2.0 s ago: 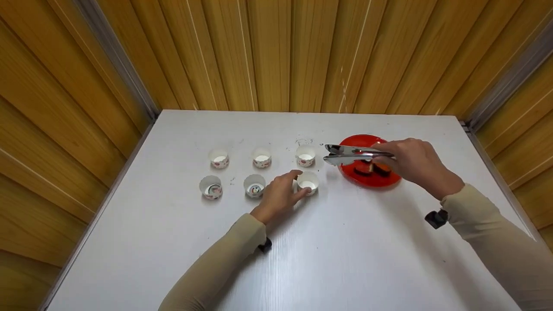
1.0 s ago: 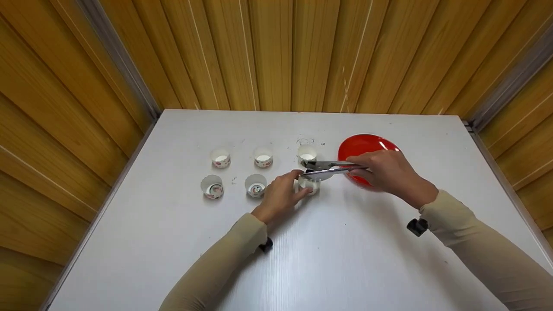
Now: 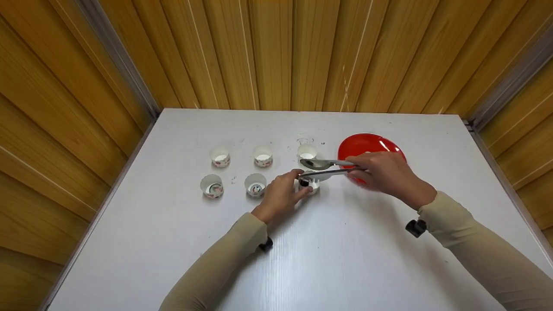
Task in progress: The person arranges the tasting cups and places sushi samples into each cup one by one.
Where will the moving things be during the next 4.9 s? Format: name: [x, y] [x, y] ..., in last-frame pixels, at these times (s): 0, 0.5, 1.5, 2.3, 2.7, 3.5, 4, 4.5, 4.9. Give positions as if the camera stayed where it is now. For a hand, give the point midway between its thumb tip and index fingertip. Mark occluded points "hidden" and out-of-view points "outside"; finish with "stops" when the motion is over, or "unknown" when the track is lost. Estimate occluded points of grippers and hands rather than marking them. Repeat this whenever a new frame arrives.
metal tongs: [335, 168] [336, 168] [356, 158] [375, 158] [381, 160] [386, 164] [389, 166] stops
left hand: [313, 183] [313, 183] [313, 178] [293, 164] [266, 154] [227, 147] [219, 150] [221, 154] [221, 155]
right hand: [352, 174] [353, 174] [373, 168] [392, 166] [400, 168] [403, 171] [406, 174] stops

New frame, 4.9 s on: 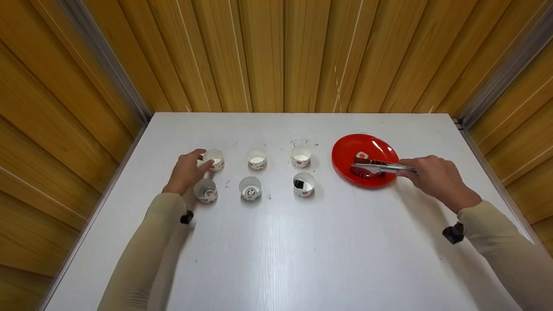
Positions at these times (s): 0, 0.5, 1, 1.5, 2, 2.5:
metal tongs: [385, 167] [385, 167] [385, 167] [385, 167] [383, 163] [375, 149]
oval seaweed sushi with reddish topping: [360, 169] [360, 169] [360, 169] [361, 169] [360, 163] [352, 150]
right hand: [402, 173] [402, 174] [402, 175] [403, 174] [402, 169] [395, 155]

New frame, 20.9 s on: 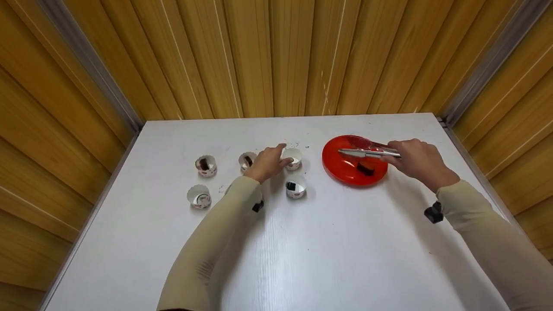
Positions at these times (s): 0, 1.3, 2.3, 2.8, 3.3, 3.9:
metal tongs: [372, 149] [386, 159] [387, 160] [382, 156] [366, 148] [342, 142]
oval seaweed sushi with orange topping: [365, 168] [365, 168] [365, 167] [360, 165] [346, 156] [322, 150]
right hand: [390, 159] [404, 168] [404, 169] [401, 165] [386, 157] [361, 147]

